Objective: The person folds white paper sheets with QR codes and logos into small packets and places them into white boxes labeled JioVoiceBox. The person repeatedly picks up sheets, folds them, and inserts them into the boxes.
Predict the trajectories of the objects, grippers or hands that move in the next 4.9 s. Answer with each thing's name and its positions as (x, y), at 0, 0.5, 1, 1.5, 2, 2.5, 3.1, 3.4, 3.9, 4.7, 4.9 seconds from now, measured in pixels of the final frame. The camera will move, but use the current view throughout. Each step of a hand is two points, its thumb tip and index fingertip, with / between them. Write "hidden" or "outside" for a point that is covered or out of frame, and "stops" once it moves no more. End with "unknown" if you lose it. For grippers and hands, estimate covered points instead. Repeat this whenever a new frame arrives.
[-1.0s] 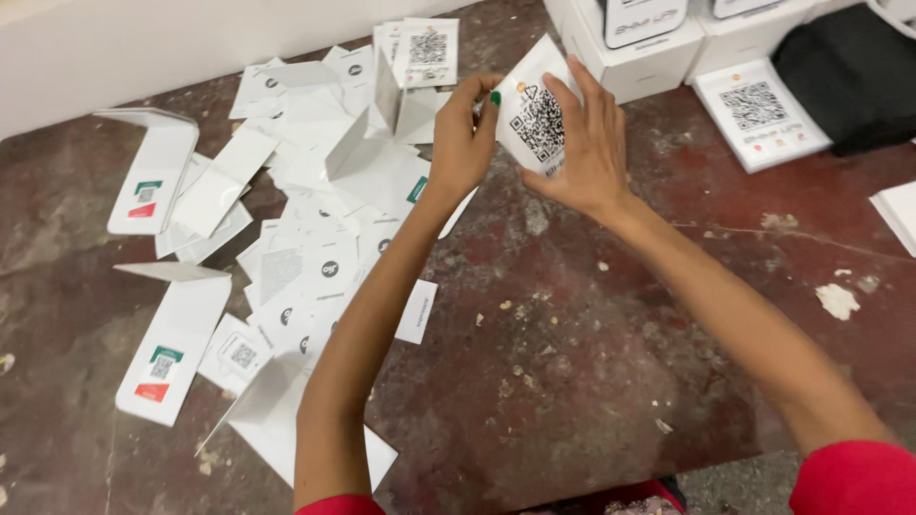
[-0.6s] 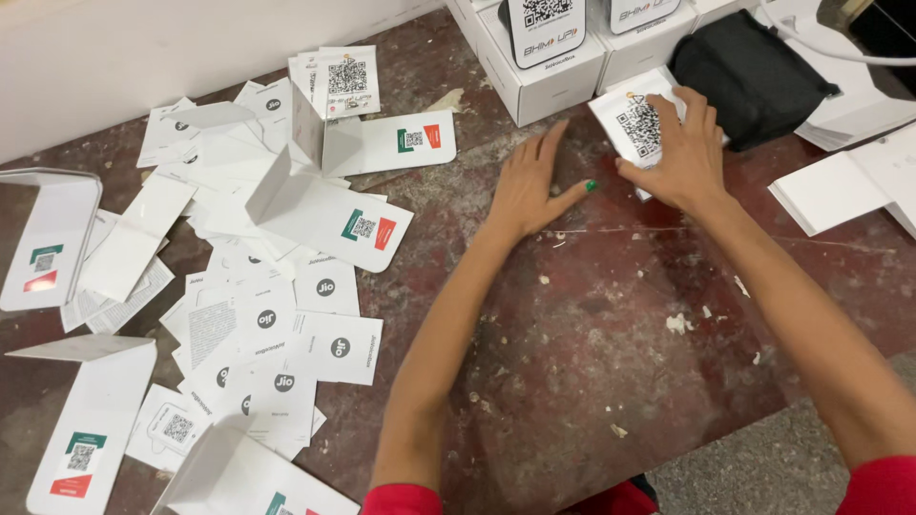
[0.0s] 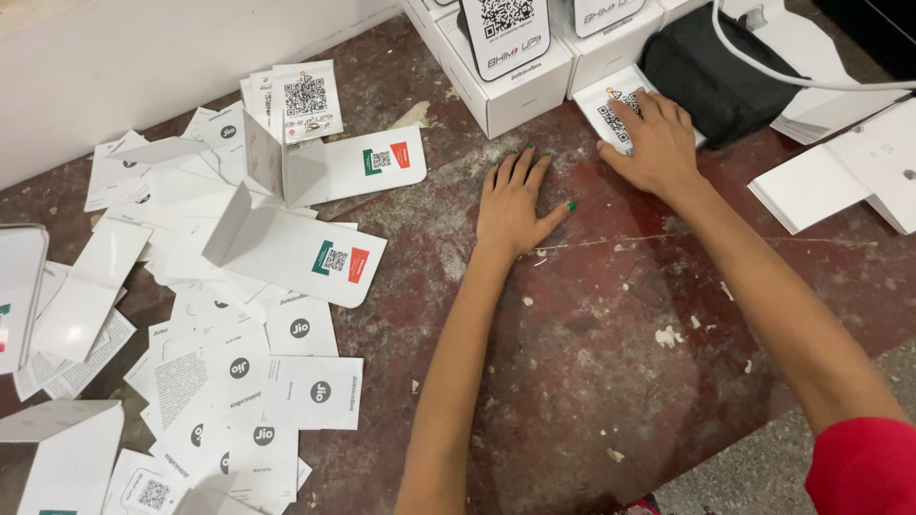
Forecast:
white BHIM UPI QR code sheet: (306, 100) (306, 100) (306, 100) (306, 100) (306, 100) (297, 112) (297, 115) (303, 112) (322, 117) (277, 215) (337, 247)
left hand: (569, 205)/(544, 154) (566, 204)/(542, 155) (566, 206)/(541, 156) (370, 185)/(367, 172) (334, 157)/(325, 151) (333, 153)/(318, 148) (325, 156)/(312, 150) (324, 156)/(312, 149) (323, 162)/(311, 151) (237, 244)/(250, 243) (258, 238)/(274, 236)
right hand: (603, 148)/(616, 101) (605, 138)/(615, 99) (604, 135)/(612, 100) (397, 186)/(382, 153) (338, 209)/(338, 172) (341, 212)/(340, 170) (342, 214)/(342, 171) (341, 214)/(340, 171) (337, 219)/(339, 171) (374, 219)/(366, 150) (399, 248)/(373, 153)

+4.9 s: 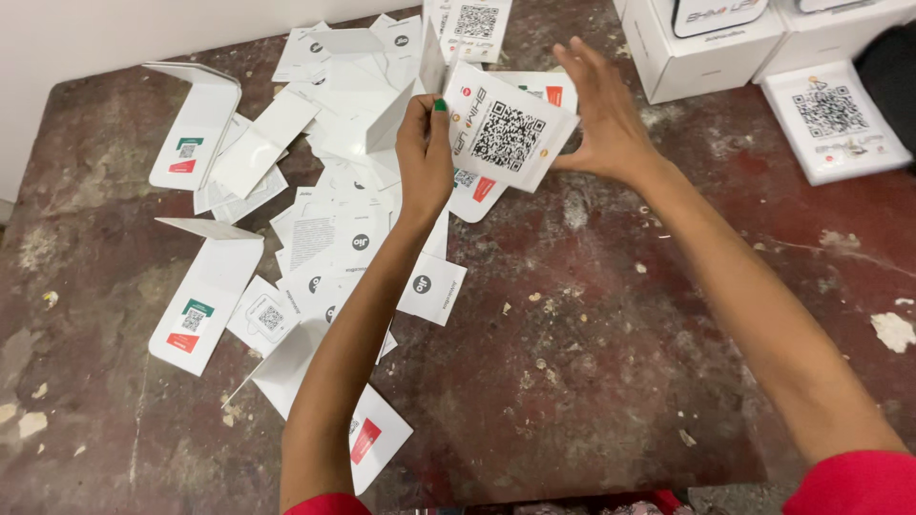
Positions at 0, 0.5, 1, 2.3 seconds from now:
white BHIM UPI QR code sheet: (504, 133) (614, 136) (780, 137) (862, 86)
left hand: (439, 104)/(450, 109) (559, 100)/(567, 99) (713, 119)/(705, 101) (738, 150)/(727, 101)
right hand: (544, 161)/(563, 52) (598, 207)/(613, 93) (740, 174)/(781, 94) (808, 103)/(823, 67)

